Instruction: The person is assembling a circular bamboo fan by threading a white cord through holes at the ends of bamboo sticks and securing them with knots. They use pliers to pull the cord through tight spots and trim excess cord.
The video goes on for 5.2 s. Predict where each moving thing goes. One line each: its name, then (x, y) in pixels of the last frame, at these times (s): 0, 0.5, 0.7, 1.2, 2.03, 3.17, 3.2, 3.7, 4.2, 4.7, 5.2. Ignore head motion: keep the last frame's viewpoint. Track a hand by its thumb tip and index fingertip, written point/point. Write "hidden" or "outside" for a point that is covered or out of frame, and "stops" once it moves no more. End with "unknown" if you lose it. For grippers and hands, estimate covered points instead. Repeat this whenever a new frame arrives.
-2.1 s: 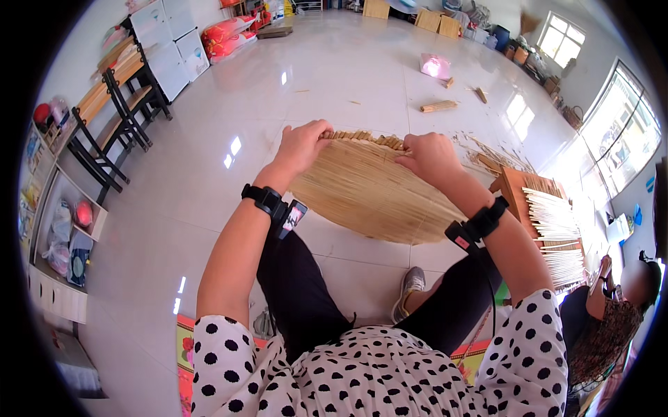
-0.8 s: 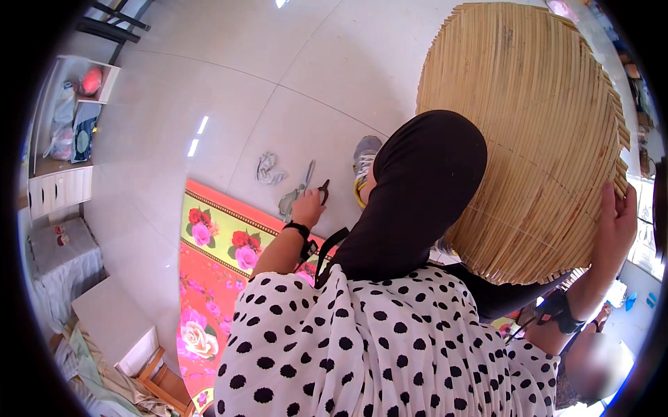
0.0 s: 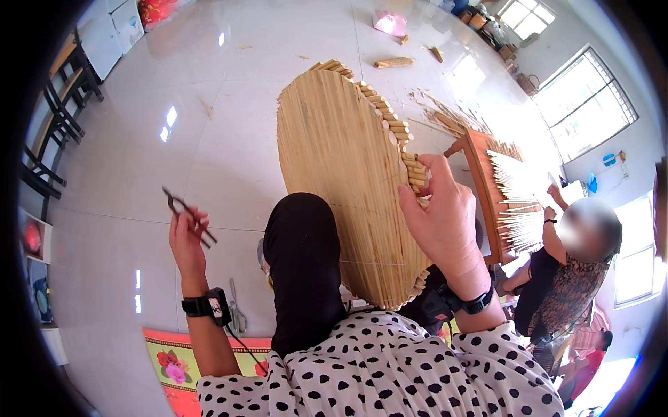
round bamboo stick fan: (350, 177) (361, 182) (366, 184) (362, 178) (367, 185) (374, 190) stops
red-handled pliers: (188, 215) (366, 218) (380, 222) (396, 212) (318, 207) (232, 257) (232, 266) (274, 314) stops
needle with white cord: hidden hidden hidden hidden (319, 171) (435, 180) (433, 186) (447, 164) (445, 135) (405, 145) (382, 193)
left hand: (182, 214)/(189, 213) (370, 250)/(362, 249) (380, 255)/(373, 249) (392, 247)/(387, 236) (327, 245)/(316, 254) (251, 258)/(245, 260) (248, 267)/(241, 269) (243, 256)/(235, 249) (443, 156)/(452, 129) (407, 141)/(411, 145) (367, 199)/(371, 192)
right hand: (405, 188)/(421, 164) (414, 204)/(433, 175) (418, 205)/(436, 178) (416, 205)/(435, 177) (421, 200)/(438, 173) (455, 165)/(456, 154) (457, 164)/(458, 153) (450, 159)/(447, 151) (450, 156)/(446, 137) (458, 142)/(453, 136) (452, 174)/(447, 167)

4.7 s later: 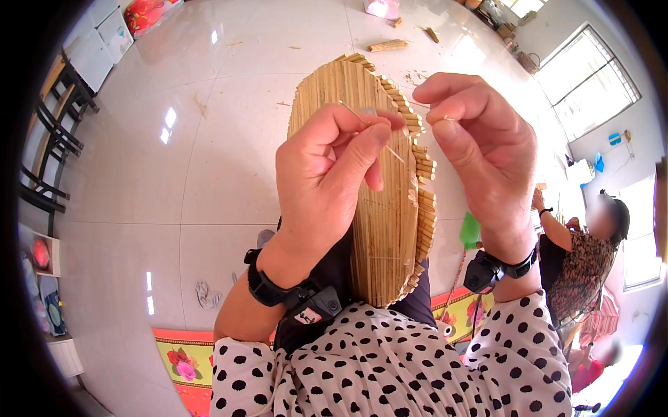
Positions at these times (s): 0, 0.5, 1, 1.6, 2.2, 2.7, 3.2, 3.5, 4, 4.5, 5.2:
round bamboo stick fan: (381, 193) (381, 193) (368, 128) (378, 125) (351, 148) (310, 168) (301, 180) (309, 181) (328, 166) (382, 161) (308, 157)
needle with white cord: (376, 133) (368, 184) (386, 170) (371, 153) (271, 162) (208, 221) (220, 210) (228, 204) (242, 192) (330, 182) (359, 191)
left hand: (377, 129)/(383, 133) (352, 191)/(356, 183) (378, 166)/(381, 179) (368, 164)/(376, 173) (270, 174)/(276, 188) (236, 254)/(229, 213) (238, 264)/(212, 227) (218, 238)/(226, 218) (251, 215)/(262, 224) (327, 189)/(341, 196) (345, 181)/(350, 192)
right hand: (435, 125)/(429, 119) (443, 159)/(437, 151) (404, 185)/(410, 163) (407, 184)/(410, 162) (381, 238)/(353, 176) (362, 277)/(320, 193) (351, 295)/(324, 204) (373, 282)/(324, 209) (378, 301)/(342, 189) (387, 260)/(381, 180) (372, 198)/(397, 197)

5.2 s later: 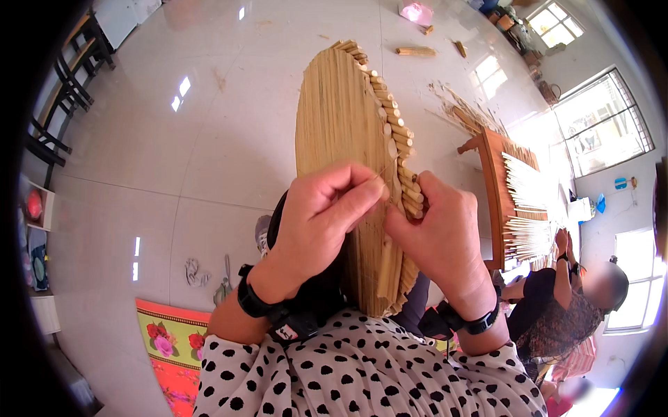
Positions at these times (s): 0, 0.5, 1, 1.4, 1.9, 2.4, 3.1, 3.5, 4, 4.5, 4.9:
round bamboo stick fan: (355, 156) (359, 161) (368, 166) (369, 165) (372, 165) (373, 165) (374, 165) (371, 164) (380, 165) (367, 164) (368, 160)
needle with white cord: (386, 198) (395, 196) (382, 194) (394, 190) (396, 196) (397, 195) (397, 195) (396, 192) (382, 191) (305, 209) hidden
left hand: (374, 185)/(376, 197) (384, 195)/(387, 202) (362, 207)/(366, 196) (366, 206)/(376, 191) (365, 207)/(376, 198) (366, 206)/(378, 198) (362, 205)/(375, 198) (360, 203)/(375, 192) (352, 195)/(366, 189) (286, 219)/(303, 202) (287, 219)/(302, 201)
right hand: (394, 206)/(419, 209) (402, 203)/(426, 212) (412, 207)/(430, 217) (411, 204)/(424, 212) (412, 205)/(423, 212) (411, 205)/(422, 206) (410, 204)/(424, 210) (408, 206)/(424, 213) (399, 216)/(416, 205) (370, 272)/(361, 198) (370, 266)/(363, 193)

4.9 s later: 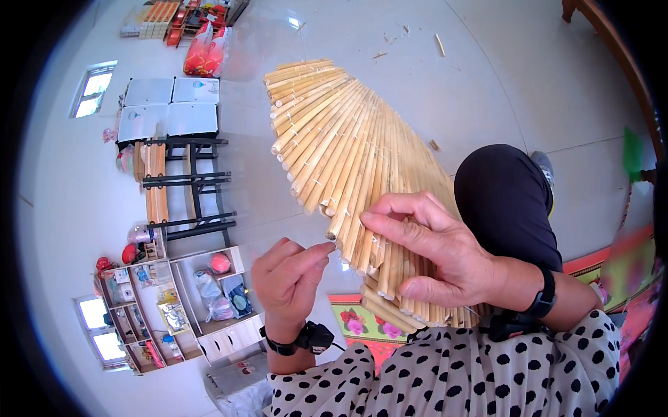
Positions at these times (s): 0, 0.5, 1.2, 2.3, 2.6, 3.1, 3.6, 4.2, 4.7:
left hand: (328, 258)/(327, 244) (326, 256)/(325, 243) (327, 256)/(325, 239) (336, 253)/(332, 245) (329, 253)/(328, 247) (327, 252)/(325, 246) (328, 251)/(328, 244) (340, 249)/(335, 242) (332, 251)/(329, 246)
right hand: (395, 296)/(371, 219) (405, 277)/(376, 215) (396, 279)/(370, 217) (395, 290)/(370, 219) stops

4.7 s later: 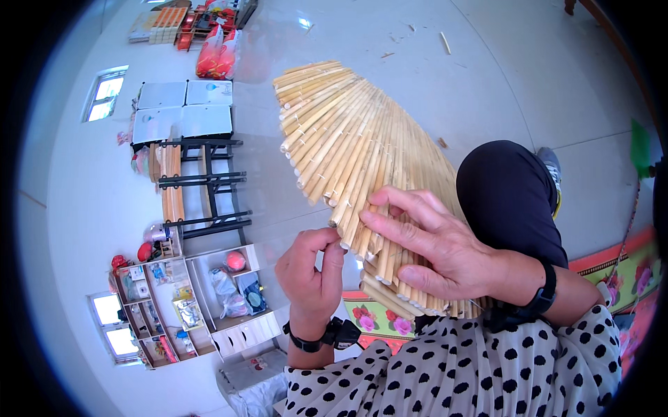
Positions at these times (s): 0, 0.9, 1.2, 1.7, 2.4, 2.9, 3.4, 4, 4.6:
round bamboo stick fan: (374, 173) (377, 175) (380, 176) (361, 182) (402, 140) (445, 95) (473, 129) (483, 121) (510, 120)
left hand: (336, 243)/(333, 239) (343, 241)/(332, 236) (299, 232)/(279, 198) (300, 191)/(303, 174) (359, 128)/(330, 132) (398, 117)/(380, 124) (548, 240)/(530, 174) (474, 252)/(461, 200) (424, 251)/(417, 242)
right hand: (395, 279)/(367, 215) (394, 280)/(368, 214) (395, 292)/(377, 207) (405, 282)/(367, 221) (445, 19)/(419, 2) (428, 31)/(443, 29) (532, 81)/(538, 94) (557, 96)/(573, 106) (607, 64)/(604, 59)

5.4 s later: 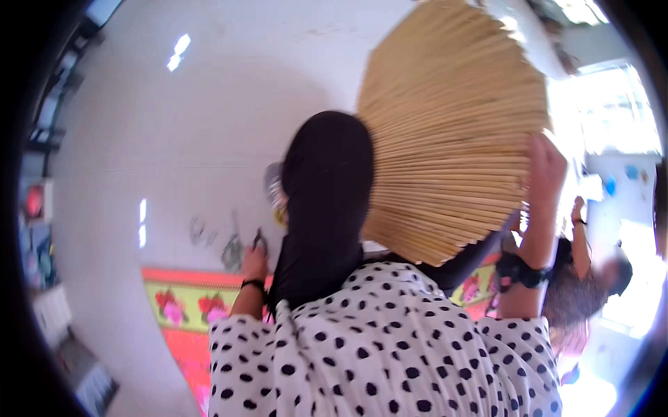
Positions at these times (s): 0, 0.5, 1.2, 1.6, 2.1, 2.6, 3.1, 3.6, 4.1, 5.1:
round bamboo stick fan: (454, 136) (465, 130) (472, 136) (470, 135) (470, 136) (461, 139) (486, 134) stops
red-handled pliers: (259, 243) (257, 237) (413, 171) (472, 190) (480, 188) (408, 169) (438, 167) (451, 174) (246, 200) hidden
needle with white cord: hidden hidden hidden (495, 162) (497, 161) (438, 136) (466, 140) (485, 148) (531, 145) (506, 175)
left hand: (269, 253)/(261, 246) (261, 248)/(259, 243) (403, 201)/(405, 197) (461, 224)/(451, 222) (469, 226)/(459, 223) (413, 217)/(399, 223) (430, 219)/(413, 222) (437, 226)/(417, 226) (254, 209)/(249, 211) (496, 186)/(512, 152)
right hand: (538, 138)/(533, 144) (526, 137)/(517, 146) (524, 148)/(516, 164) (522, 147)/(513, 157) (519, 148)/(512, 159) (524, 149)/(518, 163) (500, 167)/(522, 143) (506, 162)/(513, 152) (541, 152)/(548, 145) (517, 185)/(519, 178)

